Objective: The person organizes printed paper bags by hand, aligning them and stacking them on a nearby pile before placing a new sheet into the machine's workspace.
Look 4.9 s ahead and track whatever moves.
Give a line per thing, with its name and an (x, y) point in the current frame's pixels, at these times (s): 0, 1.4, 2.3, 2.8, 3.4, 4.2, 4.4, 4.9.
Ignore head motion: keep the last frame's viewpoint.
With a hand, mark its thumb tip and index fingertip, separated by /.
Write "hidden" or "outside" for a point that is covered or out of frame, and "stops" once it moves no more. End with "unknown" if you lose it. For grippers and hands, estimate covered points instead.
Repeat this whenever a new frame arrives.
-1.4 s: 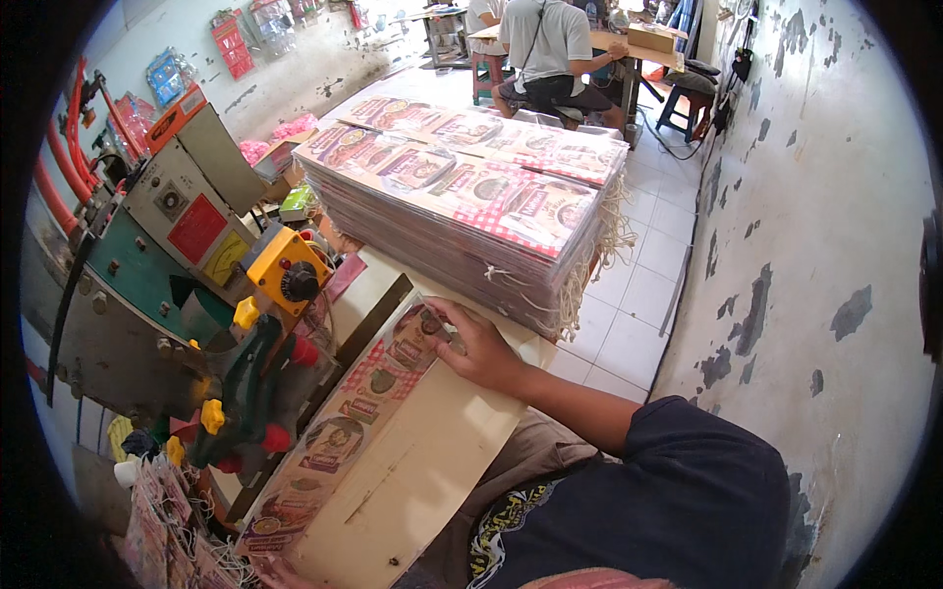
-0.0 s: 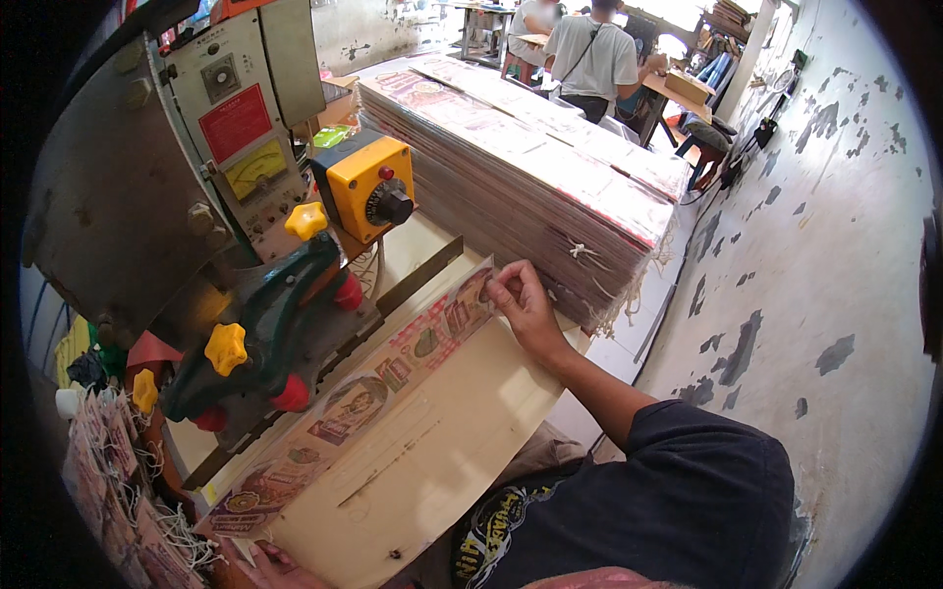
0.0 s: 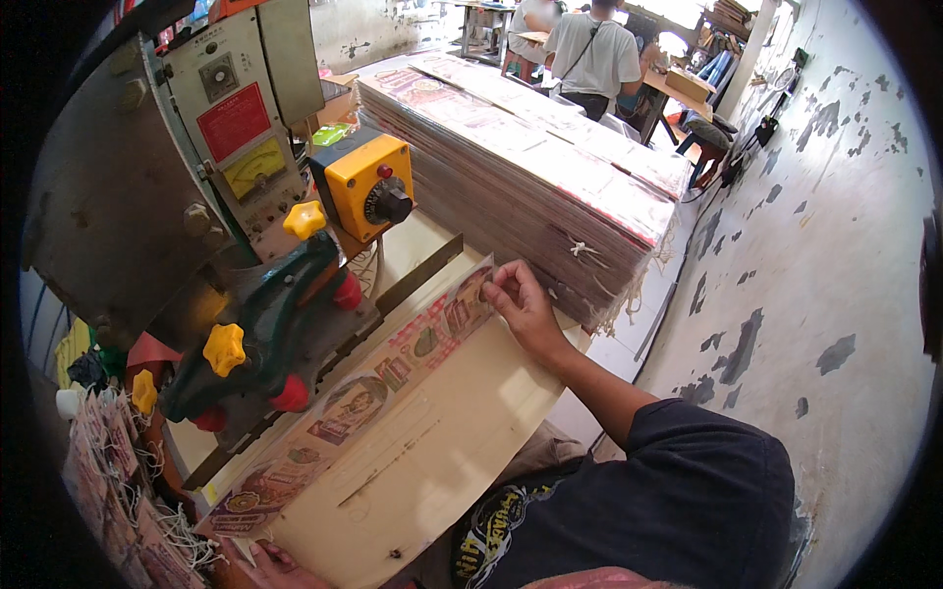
bunch of long printed bags: (354, 405) (359, 409) (359, 401) (375, 415) (387, 420) (366, 405) (371, 409) (381, 446)
left hand: (248, 549)/(230, 531) (239, 558)/(229, 550) (238, 559)/(220, 550) (240, 571)/(228, 560) (224, 580)/(252, 580) (236, 554)/(220, 542) (242, 546)/(221, 540) outside/(233, 567)
right hand: (489, 287)/(499, 285) (483, 299)/(487, 277) (487, 296)/(490, 270) (502, 294)/(496, 288) (521, 287)/(498, 297) (489, 290)/(491, 267) (490, 291)/(493, 266) (517, 298)/(518, 270)

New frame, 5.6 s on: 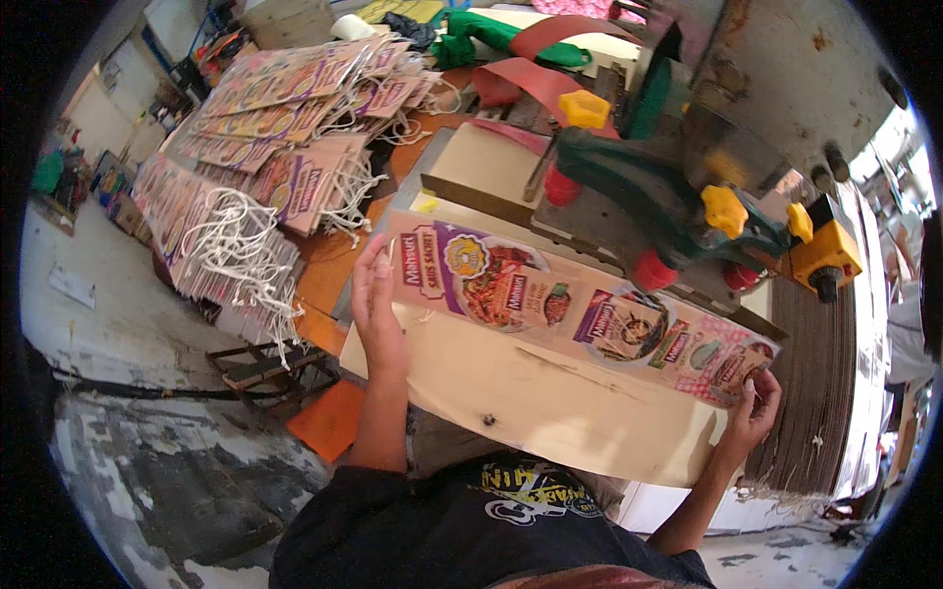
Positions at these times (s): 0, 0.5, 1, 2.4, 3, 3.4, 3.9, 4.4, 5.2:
bunch of long printed bags: (597, 312) (616, 305) (609, 312) (601, 302) (604, 304) (603, 304) (603, 306) (602, 305) (603, 298)
bunch of long printed bags: (295, 77) (295, 77) (295, 77) (295, 77) (295, 77) (275, 85) (277, 79) (283, 76) (282, 99)
left hand: (381, 263)/(384, 241) (419, 253)/(413, 225) (397, 258)/(398, 241) (367, 186)/(364, 165) (358, 74)/(367, 73) (334, 70)/(351, 70) (304, 71)/(334, 71) (324, 81)/(343, 77) (345, 96)/(364, 101)

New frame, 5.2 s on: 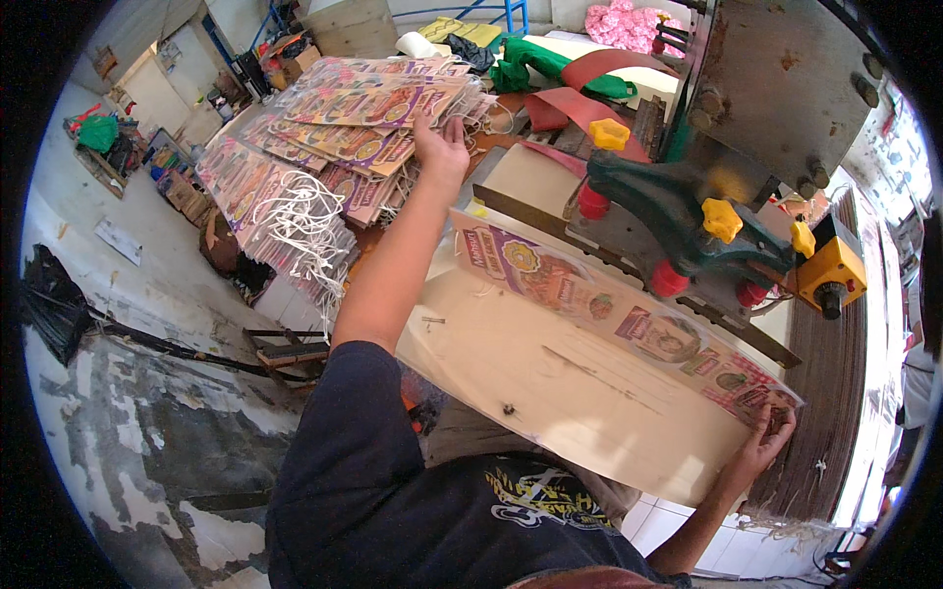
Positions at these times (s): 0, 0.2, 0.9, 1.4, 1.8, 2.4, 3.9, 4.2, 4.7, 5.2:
bunch of long printed bags: (631, 317) (631, 315) (631, 321) (629, 319) (629, 320) (630, 318) (631, 318) (636, 321) (661, 331) (685, 345)
bunch of long printed bags: (370, 103) (367, 103) (367, 112) (373, 112) (377, 108) (377, 91) (336, 45) (338, 106) (402, 134) (646, 39)
left hand: (412, 108)/(428, 115) (397, 117)/(426, 117) (393, 117)/(397, 114) (369, 109)/(375, 101) (356, 109)/(365, 114) (376, 98)/(385, 111) (339, 99)/(341, 82) (326, 196)/(330, 160) (392, 313)/(391, 251) (394, 323)/(402, 271)
right hand: (771, 411)/(782, 401) (771, 411)/(781, 401) (769, 410)/(783, 400) (766, 409)/(781, 398) (762, 411)/(781, 399) (762, 412)/(782, 399) (756, 409)/(776, 397) (750, 407)/(773, 396) (748, 407)/(772, 397) (757, 402)/(776, 390)

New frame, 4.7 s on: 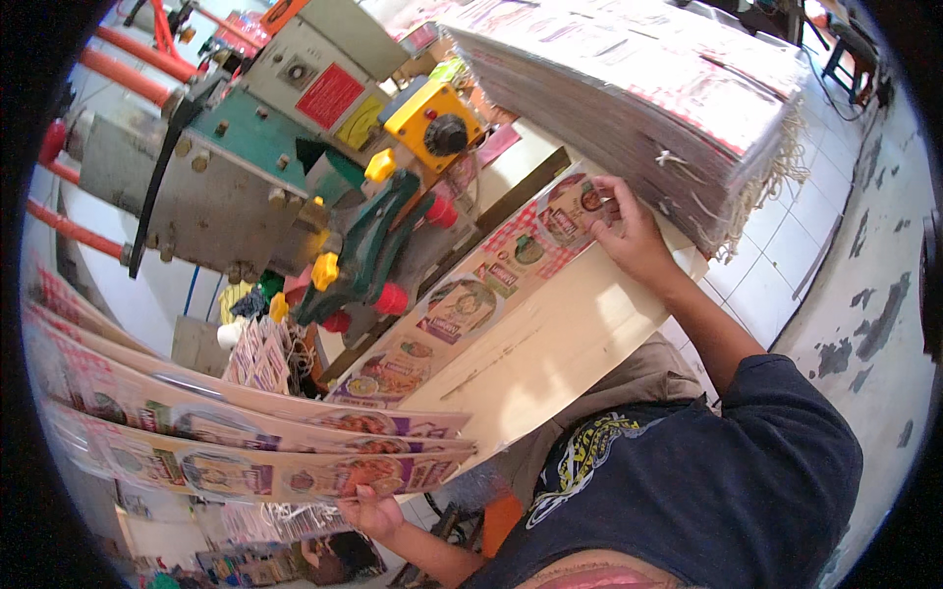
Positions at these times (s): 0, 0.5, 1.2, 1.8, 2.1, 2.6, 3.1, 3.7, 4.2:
bunch of long printed bags: (469, 299) (481, 287) (477, 281) (474, 276) (457, 282) (454, 303) (434, 332) (421, 356) (416, 361)
bunch of long printed bags: (243, 427) (229, 252) (418, 263) (488, 309) (473, 304) (467, 326) (446, 347) hidden hidden
left hand: (362, 487)/(331, 462) (368, 490)/(344, 464) (305, 455)/(296, 437) (332, 438)/(326, 415) (340, 429)/(322, 393) (366, 414)/(352, 387) (377, 411)/(360, 385) (359, 435)/(311, 446) (328, 455)/(322, 426)
right hand: (590, 222)/(596, 187) (579, 217)/(588, 182) (645, 174)/(607, 169) (650, 177)/(602, 167) (644, 180)/(601, 165) (599, 206)/(601, 166) (584, 243)/(587, 181) (621, 241)/(623, 189) (596, 244)/(582, 178)

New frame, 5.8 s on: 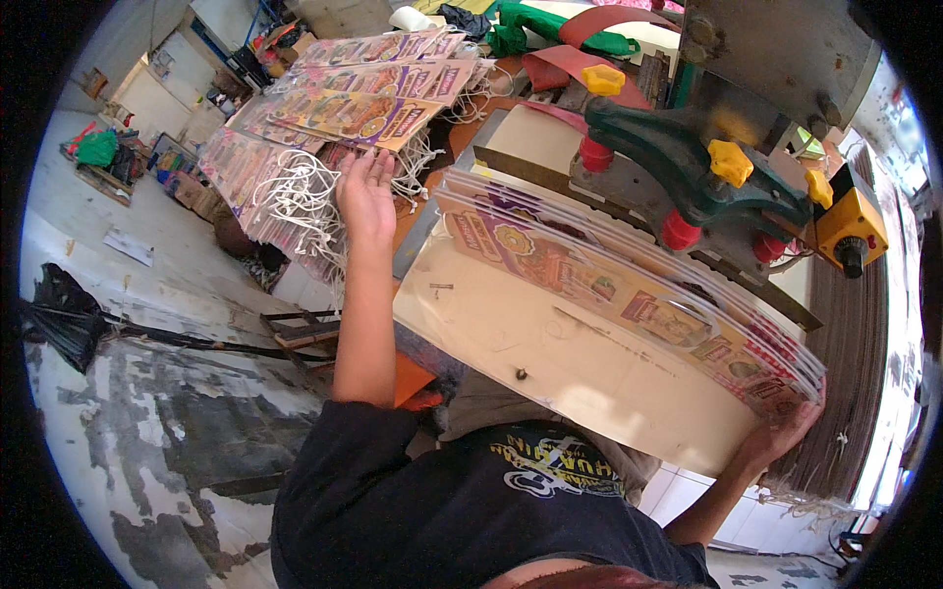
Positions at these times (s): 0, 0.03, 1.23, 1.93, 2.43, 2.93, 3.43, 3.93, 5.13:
bunch of long printed bags: (634, 283) (633, 283) (639, 282) (639, 284) (638, 282) (641, 277) (641, 279) (641, 279) (683, 307)
bunch of long printed bags: (365, 100) (365, 100) (362, 56) (383, 69) (384, 73) (380, 69) (360, 64) (364, 72) (325, 93)
left hand: (367, 154)/(360, 149) (366, 154)/(361, 149) (400, 67)/(384, 58) (429, 72)/(437, 75) (439, 95)/(454, 107) (425, 82)/(445, 85) (361, 69)/(393, 68) (371, 73)/(378, 70) (314, 177)/(330, 138)
right hand: (813, 404)/(818, 372) (813, 405)/(818, 372) (810, 398)/(818, 372) (809, 400)/(816, 372) (808, 399)/(815, 371) (807, 396)/(815, 371) (806, 398)/(814, 371) (803, 396)/(816, 371) (793, 390)/(811, 371)

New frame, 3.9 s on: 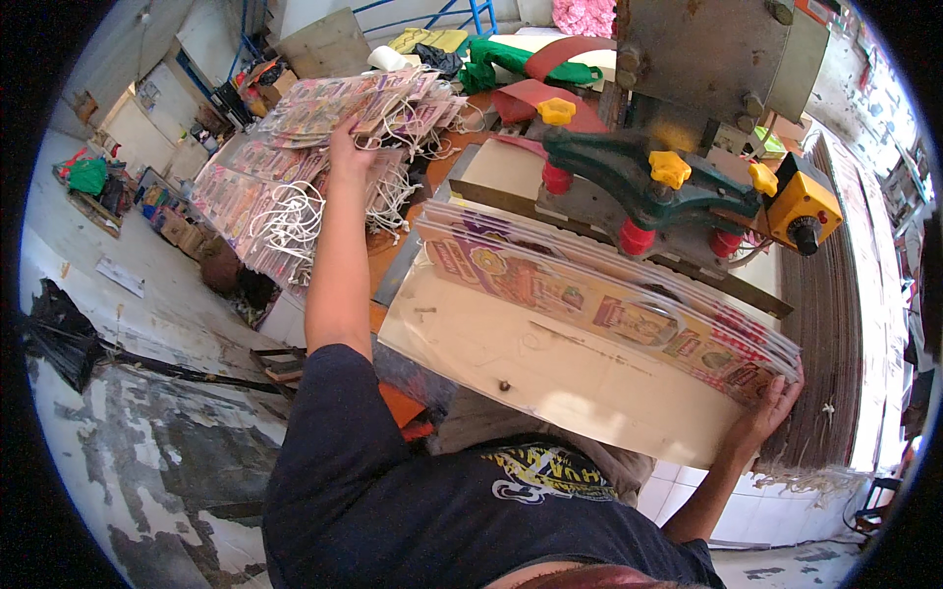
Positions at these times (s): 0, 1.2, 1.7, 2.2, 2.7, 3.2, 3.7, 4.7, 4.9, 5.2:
bunch of long printed bags: (610, 292) (649, 310) (657, 315) (669, 317) (672, 323) (668, 285) (664, 313) (646, 290) (627, 289) (594, 284)
bunch of long printed bags: (342, 113) (301, 133) (348, 102) outside (755, 119) (689, 337) (620, 357) (648, 320) (625, 314) (584, 309)
left hand: (348, 114)/(355, 111) (303, 212)/(316, 176) (402, 311)/(386, 242) (433, 282)/(426, 226) (432, 252)/(433, 209) (423, 234)/(428, 203) (359, 241)/(367, 222) (417, 269)/(417, 222) (405, 257)/(369, 213) (384, 251)/(388, 217)
right hand: (782, 377)/(793, 354) (770, 373)/(787, 353) (763, 370)/(784, 351) (764, 369)/(782, 350) (773, 370)/(785, 348) (758, 370)/(768, 345) (805, 401)/(787, 355) (814, 423)/(807, 367) (817, 420)/(807, 367) (817, 425)/(799, 387)

